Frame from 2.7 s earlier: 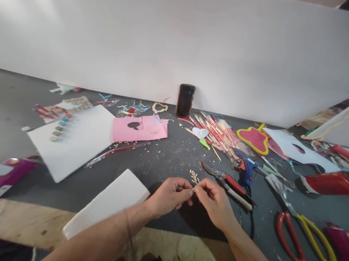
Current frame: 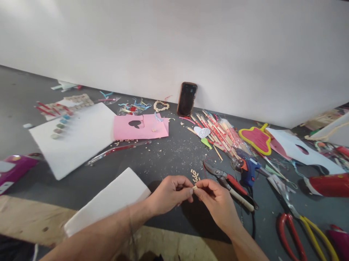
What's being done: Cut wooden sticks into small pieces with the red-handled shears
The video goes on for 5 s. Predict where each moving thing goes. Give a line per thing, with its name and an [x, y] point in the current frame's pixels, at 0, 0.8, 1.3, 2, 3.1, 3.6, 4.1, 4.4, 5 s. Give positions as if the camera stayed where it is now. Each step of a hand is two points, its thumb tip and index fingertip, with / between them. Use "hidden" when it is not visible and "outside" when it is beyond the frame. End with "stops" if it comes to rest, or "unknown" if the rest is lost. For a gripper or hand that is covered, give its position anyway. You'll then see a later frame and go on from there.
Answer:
red-handled shears: [228, 182] [228, 182] [230, 185] [249, 185] [214, 199] [214, 201] [215, 201] [215, 202] [216, 199]
short wooden stick piece: [194, 188] [194, 188] [190, 177] [190, 175] [188, 175] [189, 180] [189, 181] stops
left hand: [194, 190]/[194, 194] [194, 189]/[193, 194] [191, 177]/[191, 183] [190, 177]/[191, 182] [190, 176]/[190, 180] [193, 181]/[193, 187] [193, 182]/[192, 189] [193, 184]/[193, 192] [195, 184]/[193, 189]
right hand: [195, 188]/[195, 190] [199, 187]/[197, 189] [223, 181]/[218, 175] [246, 184]/[241, 180] [228, 216]/[213, 200] [227, 214]/[214, 200] [225, 212]/[215, 199] [212, 207]/[214, 189] [221, 206]/[216, 189]

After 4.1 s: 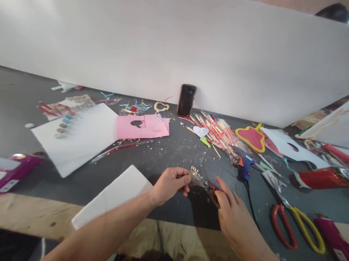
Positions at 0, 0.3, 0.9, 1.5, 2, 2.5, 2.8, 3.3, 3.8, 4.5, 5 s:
red-handled shears: [214, 194] [214, 195] [215, 192] [213, 196] [213, 197] [213, 195] [213, 197] [212, 198] [213, 196] [213, 198] [207, 202]
short wooden stick piece: [191, 175] [191, 177] [192, 177] [190, 179] [191, 180] [191, 179] [190, 180] [190, 180] [192, 179] [191, 179] [183, 179]
right hand: [223, 203]/[214, 192] [211, 200]/[213, 184] [219, 199]/[215, 184] [220, 206]/[210, 180] [223, 208]/[211, 186] [222, 206]/[211, 181] [223, 208]/[211, 181] [220, 208]/[209, 185] [223, 209]/[212, 185] [221, 210]/[210, 185] [212, 207]/[204, 189]

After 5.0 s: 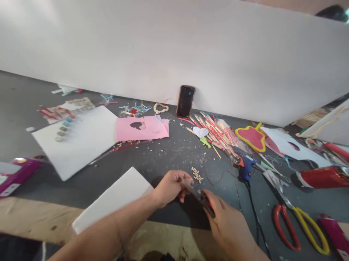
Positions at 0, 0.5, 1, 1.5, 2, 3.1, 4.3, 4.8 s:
red-handled shears: [207, 204] [231, 183] [229, 187] stops
short wooden stick piece: [183, 181] [186, 169] [184, 168] [187, 171] [186, 170] [192, 177] stops
left hand: [194, 178]/[191, 185] [188, 169]/[189, 172] [187, 169]/[186, 169] [190, 171]/[188, 171] [190, 171]/[189, 172] [194, 177]/[194, 182] [197, 181]/[195, 185] [196, 179]/[193, 184]
right hand: [212, 209]/[204, 191] [227, 184]/[229, 173] [203, 143]/[202, 143] [209, 148]/[206, 147] [199, 146]/[199, 147] [196, 176]/[193, 177] [196, 176]/[196, 182] [195, 176]/[195, 182]

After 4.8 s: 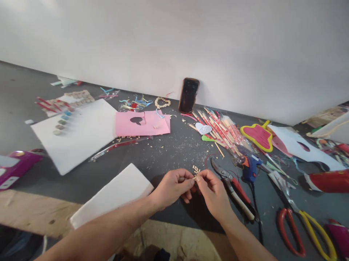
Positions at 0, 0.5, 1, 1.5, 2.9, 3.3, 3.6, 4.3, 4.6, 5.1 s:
red-handled shears: [233, 187] [233, 187] [233, 187] [234, 187] [218, 197] [218, 197] [217, 199] [218, 199] [218, 203] [217, 205]
left hand: [198, 179]/[195, 184] [198, 179]/[193, 184] [194, 173]/[190, 179] [194, 174]/[192, 177] [194, 173]/[193, 178] [195, 174]/[194, 180] [195, 178]/[195, 183] [196, 178]/[195, 184] [196, 181]/[193, 192] [197, 182]/[192, 192]
right hand: [197, 176]/[197, 181] [198, 176]/[197, 182] [208, 174]/[202, 171] [231, 195]/[233, 190] [230, 215]/[215, 195] [231, 214]/[217, 196] [218, 207]/[219, 188] [230, 211]/[220, 184] [230, 216]/[218, 186] [229, 218]/[216, 192]

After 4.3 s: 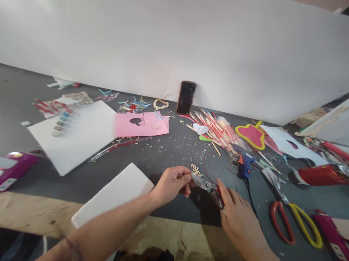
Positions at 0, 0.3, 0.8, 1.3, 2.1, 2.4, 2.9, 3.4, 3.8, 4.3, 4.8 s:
red-handled shears: [215, 194] [216, 197] [214, 200] [215, 198] [213, 196] [230, 178] stops
short wooden stick piece: [191, 175] [191, 178] [192, 179] [192, 178] [192, 177] [193, 172] [187, 164] [178, 155] [179, 157] [184, 162] [196, 181]
left hand: [195, 174]/[194, 180] [195, 177]/[192, 187] [196, 178]/[191, 188] [196, 178]/[194, 188] [196, 177]/[193, 185] [195, 173]/[195, 179] [189, 162]/[191, 168] [179, 150]/[183, 159] [179, 151]/[184, 161] [187, 162]/[188, 165] [199, 184]/[199, 185]
right hand: [227, 205]/[217, 180] [227, 209]/[216, 181] [226, 212]/[213, 188] [226, 211]/[214, 184] [217, 204]/[213, 186] [228, 186]/[233, 172] [189, 123]/[187, 120] [165, 103]/[167, 98] [162, 102]/[164, 99] [204, 145]/[203, 146] [201, 183]/[199, 183]

